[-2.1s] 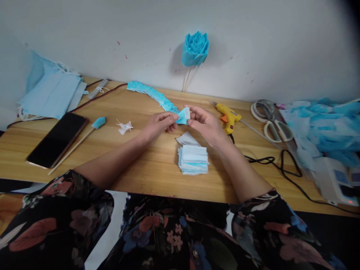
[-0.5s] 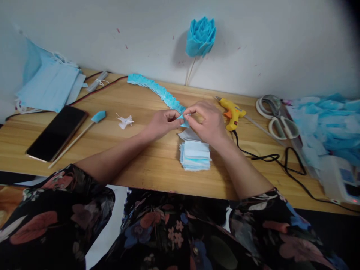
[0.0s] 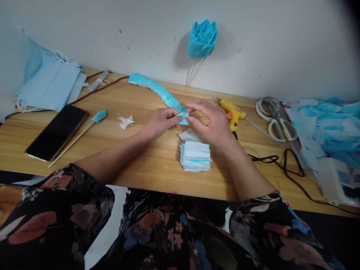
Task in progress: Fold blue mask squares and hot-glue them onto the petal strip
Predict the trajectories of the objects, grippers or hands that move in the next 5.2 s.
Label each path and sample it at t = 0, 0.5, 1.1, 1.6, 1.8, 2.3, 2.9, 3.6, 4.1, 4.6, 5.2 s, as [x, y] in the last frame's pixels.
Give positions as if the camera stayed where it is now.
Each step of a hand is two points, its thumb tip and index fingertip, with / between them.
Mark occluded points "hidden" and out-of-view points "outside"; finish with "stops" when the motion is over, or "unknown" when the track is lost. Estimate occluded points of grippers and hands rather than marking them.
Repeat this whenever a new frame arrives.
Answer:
small folded blue mask square: [183, 118] [185, 120] [183, 118] [184, 119] [185, 119] [186, 120] [184, 121] [183, 124] [187, 107] [187, 108] [186, 111]
right hand: [188, 117]/[184, 109] [190, 115]/[187, 115] [190, 119]/[186, 120] [186, 118]/[189, 118] [187, 118]/[189, 114] [187, 119]/[187, 112] [188, 120]/[185, 112] [185, 125]/[180, 113] [190, 110]/[189, 96] [186, 114]/[187, 100] [190, 115]/[191, 109]

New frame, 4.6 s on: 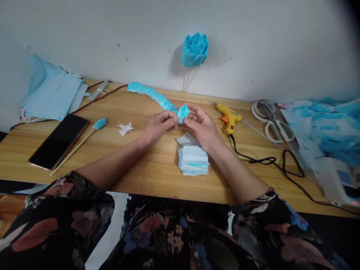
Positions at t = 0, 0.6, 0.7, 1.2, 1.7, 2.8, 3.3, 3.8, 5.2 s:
small folded blue mask square: [183, 114] [182, 116] [182, 117] [184, 120] [183, 119] [184, 120] [183, 121] [185, 123] [189, 121]
left hand: [182, 118]/[176, 123] [184, 124]/[177, 125] [184, 124]/[177, 126] [184, 127]/[176, 129] [183, 126]/[176, 127] [185, 128]/[177, 128] [184, 128]/[177, 129] [185, 129]/[178, 130] [178, 115]/[176, 121]
right hand: [183, 119]/[183, 106] [186, 120]/[187, 114] [186, 120]/[186, 119] [185, 120]/[187, 113] [192, 111]/[186, 105] [206, 102]/[202, 100] [191, 112]/[189, 118] [190, 112]/[191, 122] [193, 114]/[191, 112]

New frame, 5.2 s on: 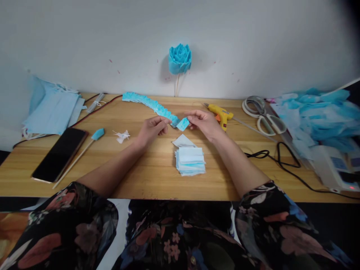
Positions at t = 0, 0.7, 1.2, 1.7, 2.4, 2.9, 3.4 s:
small folded blue mask square: [183, 124] [176, 133] stops
yellow hot glue gun: [222, 115] [222, 115] [222, 115] [221, 115] [232, 112] [231, 104] [208, 121]
left hand: [171, 120]/[170, 125] [176, 129]/[176, 130] [170, 127]/[170, 129] [158, 109]/[158, 113] [141, 155]/[148, 146] [164, 125]/[170, 124] [163, 128]/[172, 126]
right hand: [186, 116]/[184, 115] [175, 126]/[173, 119] [177, 122]/[174, 120] [219, 118]/[227, 122] [233, 122]/[230, 117] [218, 113]/[214, 114] [203, 129]/[201, 134]

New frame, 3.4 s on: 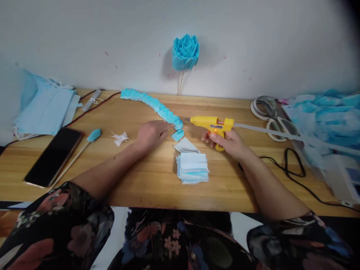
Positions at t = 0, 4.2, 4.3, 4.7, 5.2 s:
yellow hot glue gun: [214, 126] [207, 133] [207, 133] [207, 133] [228, 117]
right hand: [207, 134]/[204, 138] [197, 142]/[202, 146] [197, 143]/[203, 147] [198, 143]/[206, 149] [222, 118]/[214, 124]

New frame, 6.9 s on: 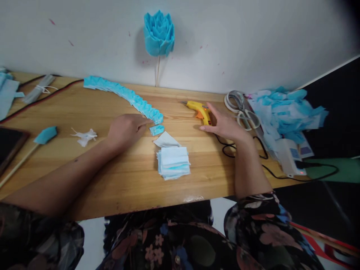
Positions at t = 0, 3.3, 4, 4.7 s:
small folded blue mask square: [157, 130] [164, 125] [162, 123] [161, 122]
yellow hot glue gun: [201, 111] [211, 107] stops
right hand: [200, 128]/[205, 103] [167, 117]/[169, 121] [169, 119]/[156, 114] [168, 120]/[153, 111]

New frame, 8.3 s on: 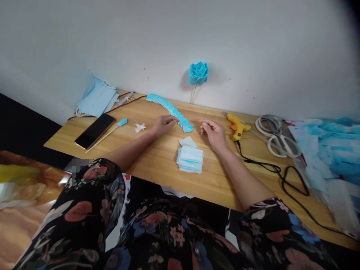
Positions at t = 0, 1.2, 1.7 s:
small folded blue mask square: [188, 128] [191, 121] [181, 126]
right hand: [202, 122]/[199, 121] [193, 121]/[195, 124] [184, 124]/[188, 127]

